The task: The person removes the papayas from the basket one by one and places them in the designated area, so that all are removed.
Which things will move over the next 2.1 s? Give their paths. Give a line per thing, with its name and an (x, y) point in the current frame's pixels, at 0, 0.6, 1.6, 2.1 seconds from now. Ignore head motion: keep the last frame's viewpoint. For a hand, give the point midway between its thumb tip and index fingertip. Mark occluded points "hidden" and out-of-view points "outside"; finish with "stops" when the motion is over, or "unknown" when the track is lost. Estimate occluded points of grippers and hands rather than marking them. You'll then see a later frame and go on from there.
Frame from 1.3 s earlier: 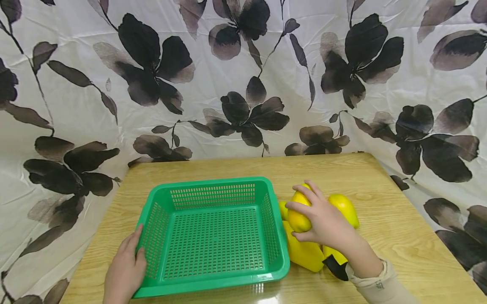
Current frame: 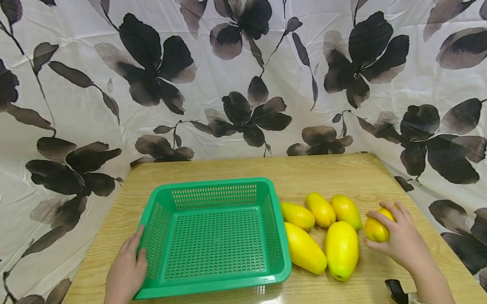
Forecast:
small yellow papaya: (379, 225) (379, 240) (370, 244) (371, 243)
right hand: (357, 227) (357, 241) (348, 245) (349, 241)

